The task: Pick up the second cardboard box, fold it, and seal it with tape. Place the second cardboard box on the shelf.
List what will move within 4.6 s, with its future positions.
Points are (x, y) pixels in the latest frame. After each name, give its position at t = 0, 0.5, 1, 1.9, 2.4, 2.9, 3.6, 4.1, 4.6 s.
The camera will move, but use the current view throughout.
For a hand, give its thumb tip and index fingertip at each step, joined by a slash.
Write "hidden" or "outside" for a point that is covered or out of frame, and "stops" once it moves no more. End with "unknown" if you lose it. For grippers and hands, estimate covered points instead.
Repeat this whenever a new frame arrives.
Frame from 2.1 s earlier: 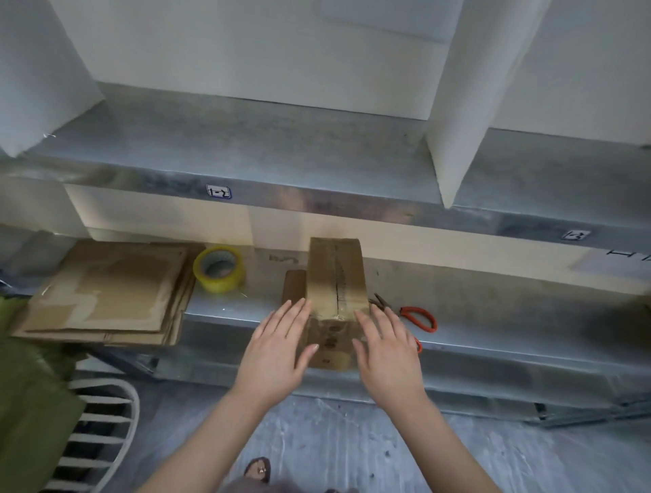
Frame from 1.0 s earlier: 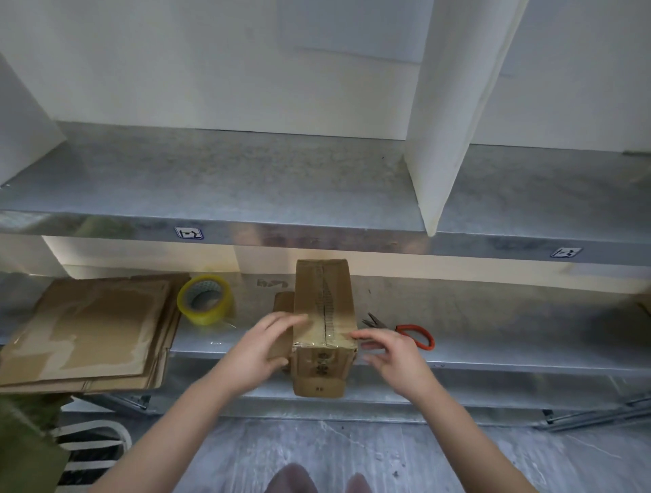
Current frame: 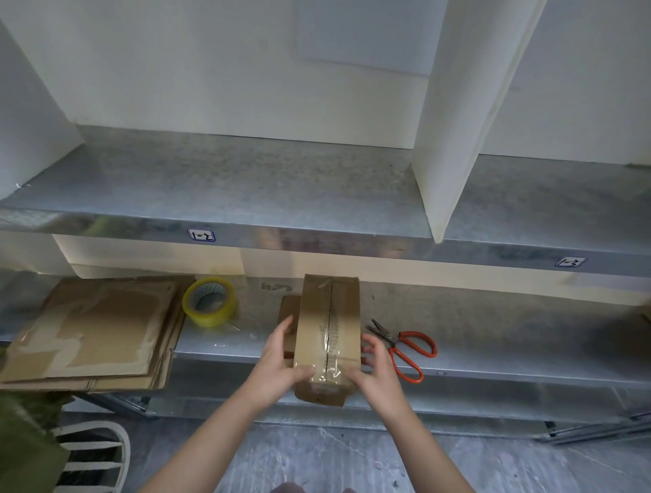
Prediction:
narrow brown cardboard box: (328, 337) (324, 343) (339, 299) (329, 313) (469, 338) (619, 349) outside (646, 318) (646, 318)
left hand: (317, 367)/(295, 318) (321, 331)/(306, 304) (321, 334)/(307, 288) (294, 354)/(285, 310) (427, 381)/(428, 338) (625, 405)/(629, 363) outside outside (609, 408)/(600, 365)
right hand: (337, 365)/(358, 333) (350, 335)/(364, 317) (354, 336)/(376, 290) (338, 357)/(366, 321) (506, 409)/(528, 374) outside outside outside outside/(644, 376)

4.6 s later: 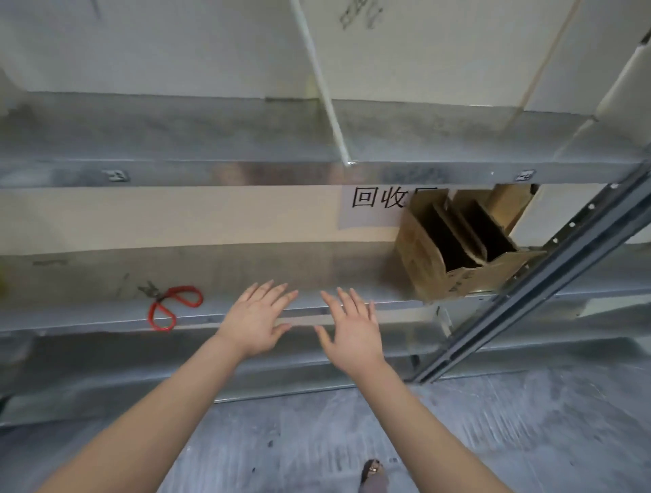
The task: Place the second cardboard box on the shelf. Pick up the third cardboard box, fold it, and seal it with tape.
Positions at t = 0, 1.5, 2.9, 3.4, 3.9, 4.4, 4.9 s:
wide cardboard box with torn patches: hidden outside (69, 279) (68, 285) (60, 282) (62, 285) (69, 287)
left hand: (293, 318)/(296, 284) outside outside outside outside outside/(2, 250) (4, 292)/(16, 260)
right hand: (317, 322)/(325, 287) outside (62, 298)/(96, 259) (55, 292)/(83, 259) (54, 265)/(100, 228) (62, 259)/(84, 243) (77, 271)/(106, 253)

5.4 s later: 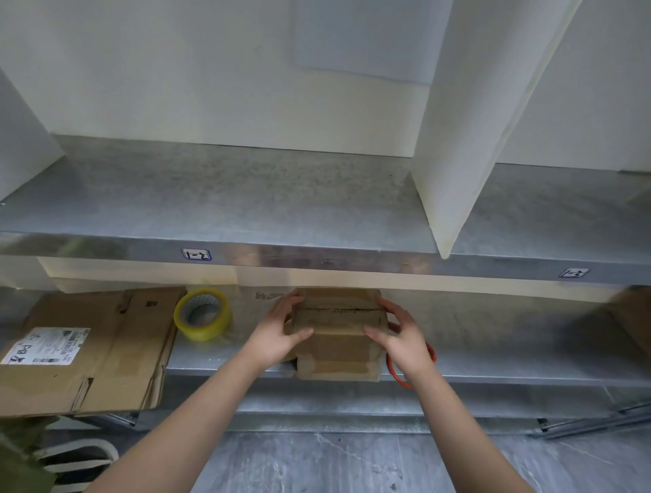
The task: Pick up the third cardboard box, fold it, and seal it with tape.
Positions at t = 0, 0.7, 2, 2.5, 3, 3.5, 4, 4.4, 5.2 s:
yellow roll of packing tape: (202, 314) (202, 314) (202, 314) (202, 314) (202, 314) (202, 314) (204, 315) (202, 314) (219, 311)
left hand: (314, 328)/(305, 297) (306, 356)/(300, 313) (317, 325)/(305, 291) (317, 311)/(310, 274) (244, 347)/(244, 310) (192, 343)/(202, 311) (189, 347)/(195, 326) (193, 311)/(209, 296) (223, 331)/(224, 296)
right hand: (364, 326)/(378, 298) (360, 361)/(379, 326) (366, 326)/(374, 299) (374, 312)/(382, 283) (279, 343)/(271, 316) (241, 345)/(247, 328) (239, 332)/(244, 331) (239, 321)/(240, 324) (267, 326)/(269, 329)

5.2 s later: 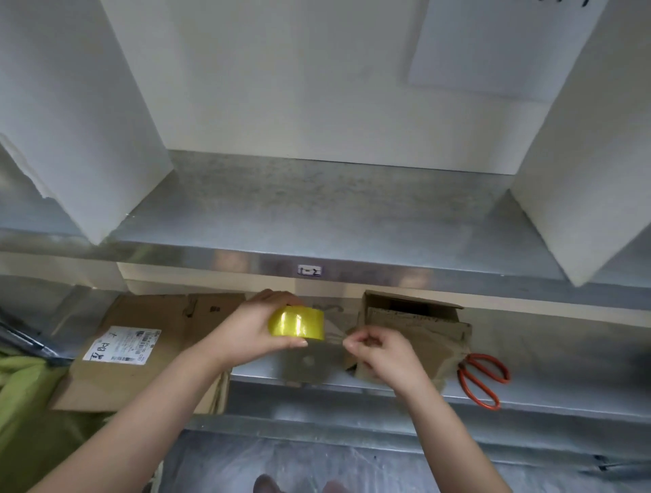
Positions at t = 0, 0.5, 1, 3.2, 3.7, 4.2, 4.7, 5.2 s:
wide cardboard box with torn patches: (417, 338) (417, 338) (411, 349) (386, 346) (383, 346) (386, 345) (390, 346) (391, 348)
yellow roll of packing tape: (296, 322) (359, 311) (382, 301) hidden hidden (382, 311) stops
left hand: (308, 343)/(304, 307) (386, 331)/(373, 293) (413, 316)/(383, 294) unknown
right hand: (345, 341)/(347, 343) (427, 322)/(432, 328) (437, 316)/(440, 324) (441, 317)/(447, 324) (443, 319)/(447, 323) (431, 327)/(431, 332) (420, 341)/(432, 307) (402, 343)/(415, 298)

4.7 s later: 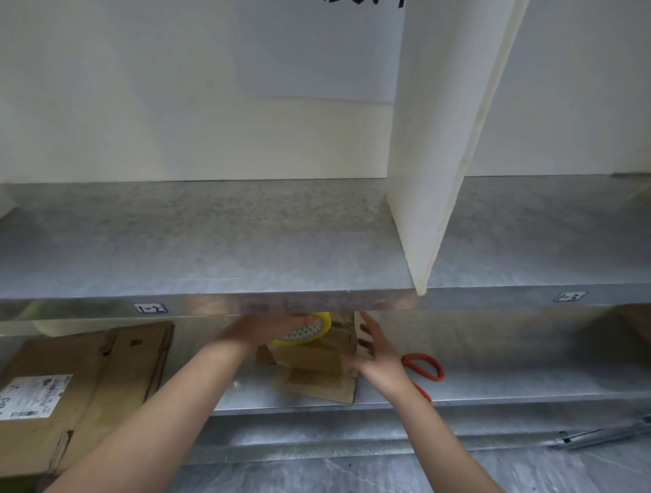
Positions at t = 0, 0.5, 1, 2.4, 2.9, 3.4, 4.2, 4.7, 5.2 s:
wide cardboard box with torn patches: (315, 361) (308, 371) (292, 388) (305, 356) (294, 360) (283, 358) (253, 372) (240, 364) (248, 360)
yellow roll of packing tape: (301, 326) (291, 334) (280, 348) (186, 331) (215, 328) (194, 333) (169, 341) (165, 335) (168, 329)
left hand: (318, 318)/(306, 314) (300, 337)/(292, 305) (292, 351)/(285, 312) (208, 339)/(204, 318) (239, 342)/(229, 315) (206, 345)/(194, 311) (176, 354)/(169, 319) (176, 347)/(168, 314) (176, 341)/(169, 318)
right hand: (340, 353)/(355, 315) (316, 359)/(336, 308) (321, 374)/(328, 321) (338, 355)/(342, 314) (319, 355)/(322, 311) (312, 326)/(320, 304) (270, 324)/(272, 317) (260, 314)/(267, 318) (278, 296)/(285, 299)

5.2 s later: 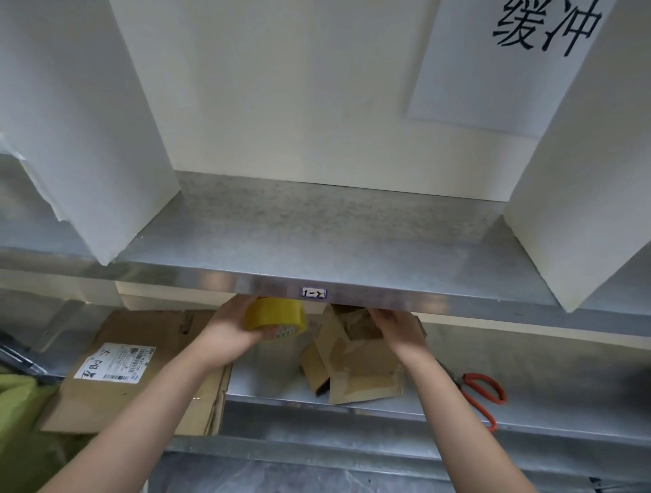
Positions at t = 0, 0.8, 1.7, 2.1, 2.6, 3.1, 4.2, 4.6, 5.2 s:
wide cardboard box with torn patches: (364, 354) (380, 369) (378, 364) (381, 363) (382, 363) (377, 364) (357, 361) (350, 359) (346, 360)
yellow roll of packing tape: (276, 316) (332, 315) (349, 325) (345, 324) (349, 324) (346, 330) (284, 352) (283, 359) (286, 349)
left hand: (283, 328)/(276, 306) (346, 323)/(333, 289) (368, 333)/(349, 312) (364, 332)/(345, 305) (364, 339)/(357, 321) (355, 347)/(349, 314) (296, 359)/(290, 329) (298, 357)/(290, 331) (294, 350)/(292, 327)
right hand: (370, 299)/(371, 303) (426, 304)/(417, 308) (409, 331)/(402, 336) (402, 329)/(401, 330) (381, 348)/(380, 314) (381, 350)/(378, 317) (376, 351)/(377, 316) (372, 351)/(375, 318) (369, 351)/(373, 317)

